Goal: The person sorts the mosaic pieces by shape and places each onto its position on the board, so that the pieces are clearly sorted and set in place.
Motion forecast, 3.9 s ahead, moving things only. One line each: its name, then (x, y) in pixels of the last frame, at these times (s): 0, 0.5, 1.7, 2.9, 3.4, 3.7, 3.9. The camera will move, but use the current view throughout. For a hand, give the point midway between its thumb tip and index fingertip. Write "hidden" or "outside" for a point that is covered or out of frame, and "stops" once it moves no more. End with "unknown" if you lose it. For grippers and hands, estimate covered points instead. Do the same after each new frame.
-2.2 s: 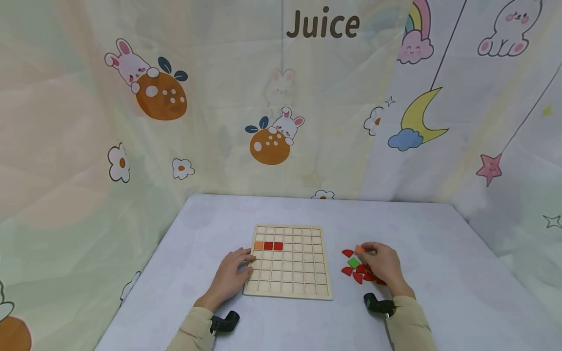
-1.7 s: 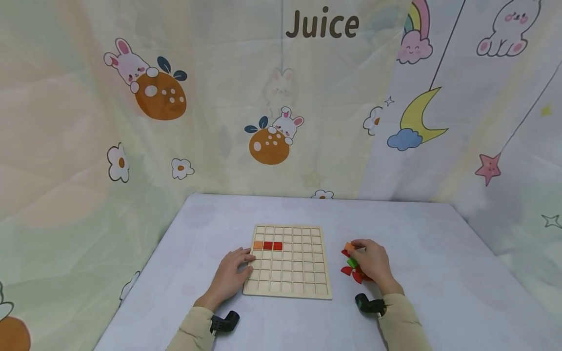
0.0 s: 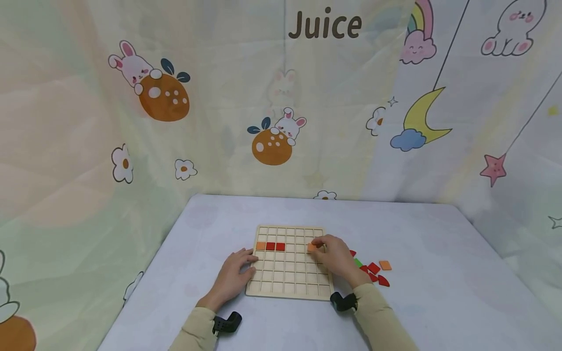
orange square tile: (312, 248) (306, 247) (291, 247) stops
right hand: (313, 250) (307, 248) (293, 249) (292, 249) (298, 248) (305, 246) (312, 245)

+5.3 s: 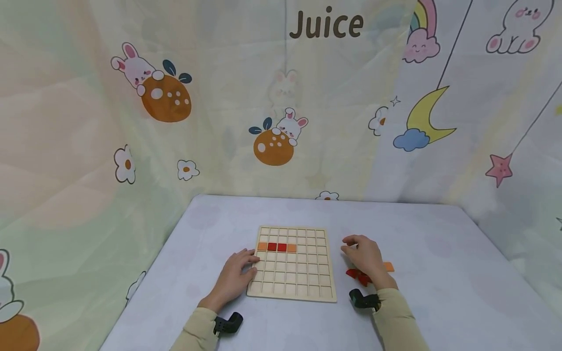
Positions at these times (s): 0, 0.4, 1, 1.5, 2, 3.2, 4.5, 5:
green square tile: (358, 265) (358, 265) (358, 265) (357, 264) (357, 262) (356, 261) (343, 250) (329, 251)
right hand: (346, 246) (355, 247) (363, 258) (362, 267) (361, 266) (360, 267) (346, 253) (331, 254)

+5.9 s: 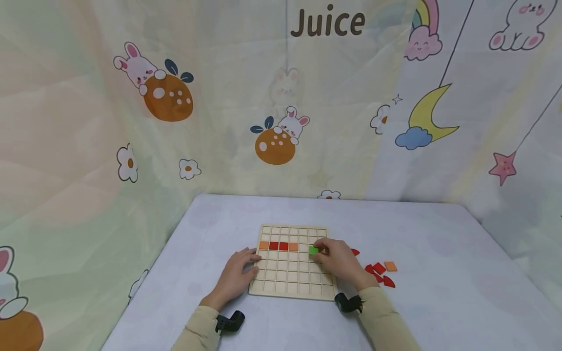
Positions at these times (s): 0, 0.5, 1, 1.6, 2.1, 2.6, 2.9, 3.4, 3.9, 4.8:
right hand: (315, 254) (313, 253) (309, 251) (307, 248) (306, 248) (306, 248) (306, 248) (306, 248) (312, 245) (337, 252)

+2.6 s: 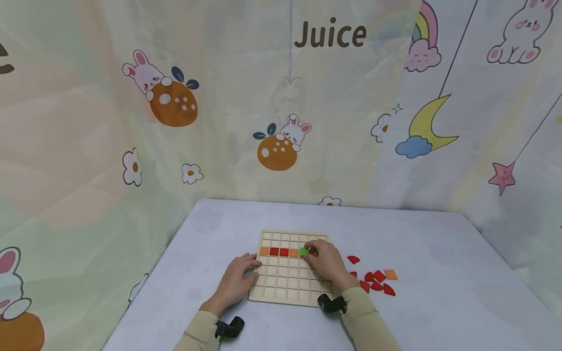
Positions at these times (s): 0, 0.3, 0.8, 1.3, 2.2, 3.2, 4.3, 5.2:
right hand: (306, 254) (306, 254) (307, 254) (312, 250) (338, 258) (360, 265) (396, 266) (396, 274)

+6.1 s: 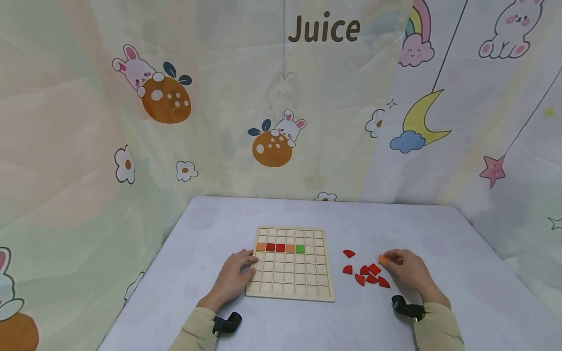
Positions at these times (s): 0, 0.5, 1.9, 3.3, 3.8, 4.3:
orange square tile: (383, 259) (370, 252) (325, 253) (311, 249) stops
right hand: (388, 263) (374, 255) (327, 255) (313, 251) stops

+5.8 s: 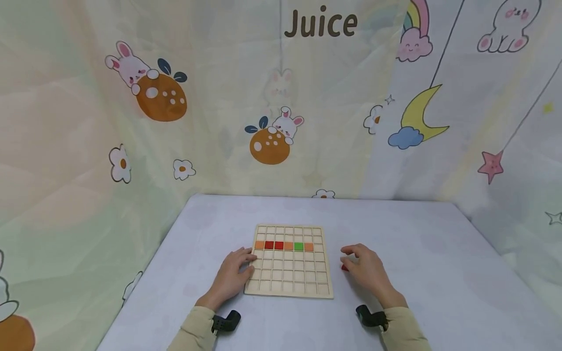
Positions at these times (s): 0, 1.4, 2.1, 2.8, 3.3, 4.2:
red square tile: hidden (372, 264) (373, 259) (351, 249) (331, 245) (319, 244)
right hand: (345, 257) (377, 268) (377, 264) (355, 252) (336, 247) (321, 246)

